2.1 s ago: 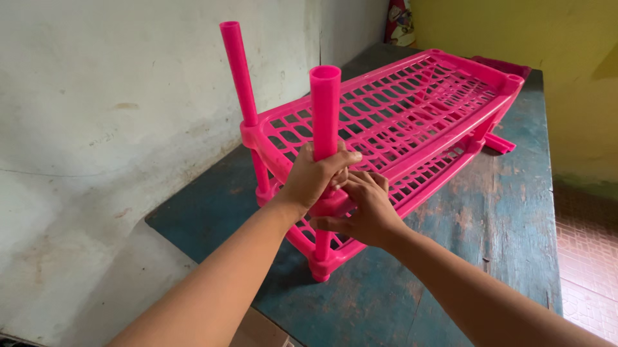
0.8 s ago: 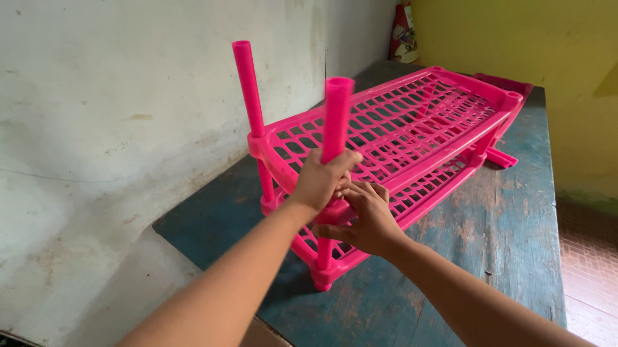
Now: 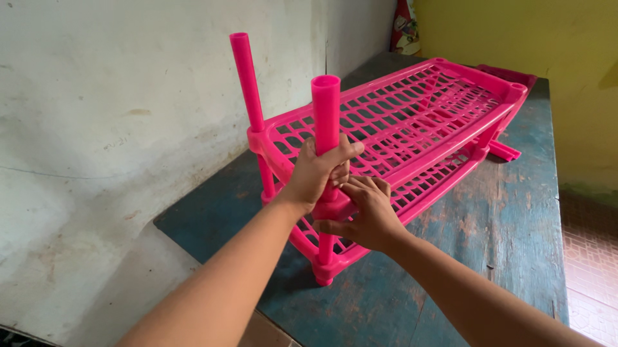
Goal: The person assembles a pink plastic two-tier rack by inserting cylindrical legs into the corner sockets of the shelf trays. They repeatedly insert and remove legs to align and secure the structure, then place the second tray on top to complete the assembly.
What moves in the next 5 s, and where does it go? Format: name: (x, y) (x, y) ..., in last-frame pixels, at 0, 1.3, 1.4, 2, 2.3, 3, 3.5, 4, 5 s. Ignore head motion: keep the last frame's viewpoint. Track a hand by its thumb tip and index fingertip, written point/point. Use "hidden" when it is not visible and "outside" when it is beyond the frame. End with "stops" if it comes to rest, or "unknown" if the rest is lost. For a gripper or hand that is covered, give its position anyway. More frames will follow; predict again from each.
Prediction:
left hand: (358, 145)/(337, 160) (349, 136)/(342, 158) (355, 139)/(346, 161) (344, 146)/(337, 146) (356, 142)/(348, 160) (355, 138)/(348, 157) (348, 148)/(342, 156) (358, 155)/(348, 164) (354, 156)/(345, 168)
right hand: (320, 232)/(331, 199) (322, 229)/(328, 189) (320, 229)/(328, 191) (337, 222)/(328, 176) (349, 212)/(342, 178) (336, 228)/(330, 180) (338, 225)/(331, 181) (335, 228)/(336, 188) (335, 227)/(332, 184)

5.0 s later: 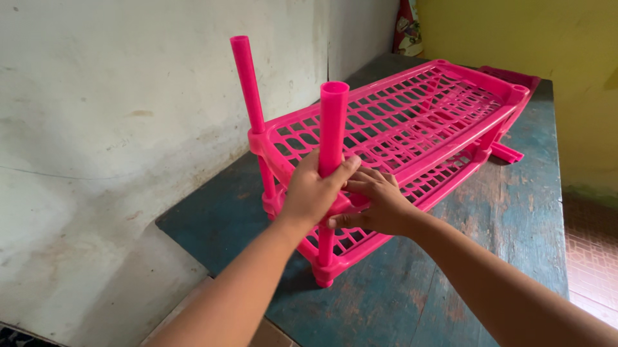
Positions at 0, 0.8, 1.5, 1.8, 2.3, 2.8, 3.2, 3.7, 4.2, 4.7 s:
pink plastic tube leg: (331, 143) (326, 139) (331, 144) (329, 144) (331, 141) (329, 140) (328, 141) (332, 140) (332, 145) (282, 86)
left hand: (354, 161)/(345, 172) (356, 160)/(341, 169) (352, 154)/(352, 167) (352, 159)/(352, 172) (360, 142)/(350, 169) (353, 149)/(346, 173) (346, 150)/(341, 167) (357, 161)/(354, 173) (351, 152)/(347, 173) (325, 96)/(324, 125)

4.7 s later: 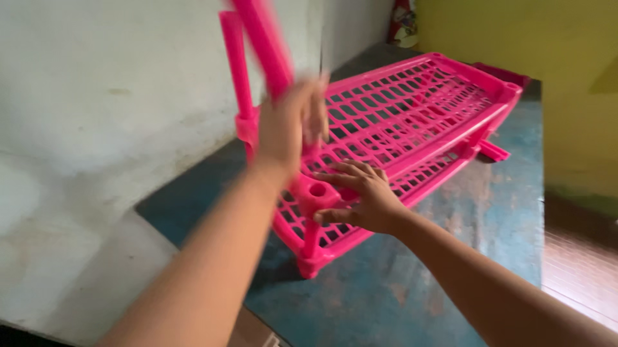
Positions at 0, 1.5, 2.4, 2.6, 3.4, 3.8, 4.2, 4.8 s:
pink plastic tube leg: (276, 69) (204, 144) outside outside outside outside outside outside
left hand: (319, 83)/(317, 113) (312, 134)/(313, 162) outside outside outside outside outside (565, 127)/(561, 123)
right hand: (322, 225)/(320, 177) (338, 226)/(351, 192) outside outside outside outside outside outside

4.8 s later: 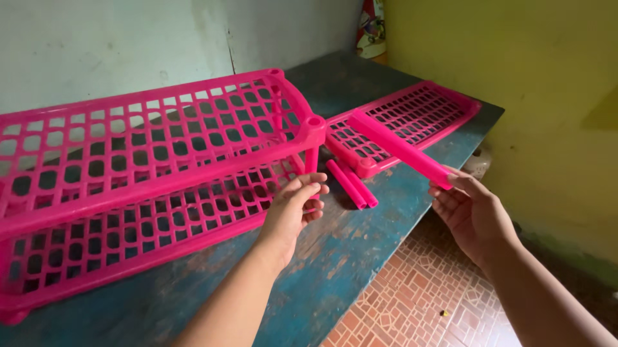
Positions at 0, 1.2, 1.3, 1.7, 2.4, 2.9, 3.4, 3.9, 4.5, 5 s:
pink plastic tube leg: (401, 149) (342, 187) (340, 188) (341, 204) stops
left hand: (315, 188)/(323, 180) (304, 180)/(309, 174) (304, 180)/(309, 175) (299, 182)/(305, 176) (295, 183)/(303, 176) (284, 186)/(291, 168) (223, 216)/(233, 182) (82, 282)/(73, 218) outside outside
right hand: (455, 176)/(444, 169) (355, 211)/(360, 208) (355, 211)/(359, 210) (365, 210)/(366, 208) (369, 170)/(361, 159) (351, 188)/(352, 144) (262, 223)/(260, 167) (49, 308)/(72, 225) outside outside

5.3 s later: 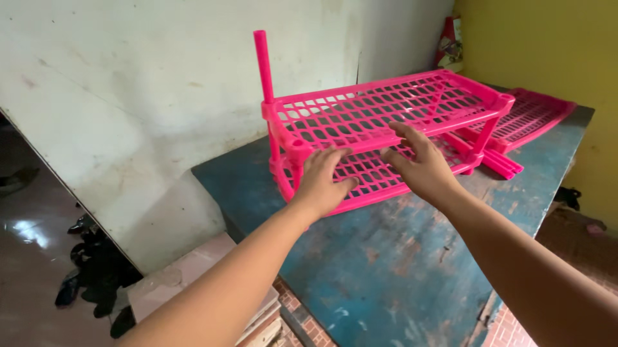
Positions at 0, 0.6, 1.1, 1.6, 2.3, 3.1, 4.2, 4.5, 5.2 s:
left hand: (356, 184)/(347, 150) (307, 143)/(304, 117) (279, 117)/(272, 97) (260, 99)/(249, 82) (266, 53)/(263, 69) (268, 52)/(268, 63) (274, 59)/(271, 72) (272, 63)/(268, 71) (268, 60)/(262, 68)
right hand: (383, 154)/(393, 124) (330, 123)/(341, 100) (292, 109)/(302, 91) (271, 105)/(282, 92) (274, 110)/(278, 96) (269, 108)/(275, 96) (266, 104)/(276, 90) stops

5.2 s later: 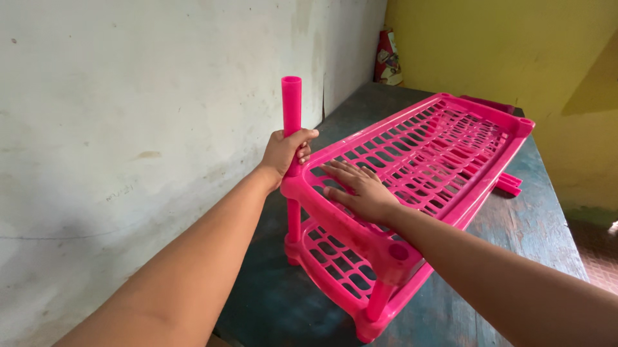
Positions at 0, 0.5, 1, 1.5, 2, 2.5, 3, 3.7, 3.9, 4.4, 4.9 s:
left hand: (314, 131)/(305, 143) (311, 128)/(305, 146) (308, 130)/(302, 148) (307, 133)/(303, 149) (309, 137)/(299, 146) (314, 146)/(299, 154) (305, 140)/(301, 144) (305, 140)/(296, 147) (307, 138)/(304, 146) (303, 135)/(294, 141) (312, 139)/(299, 147)

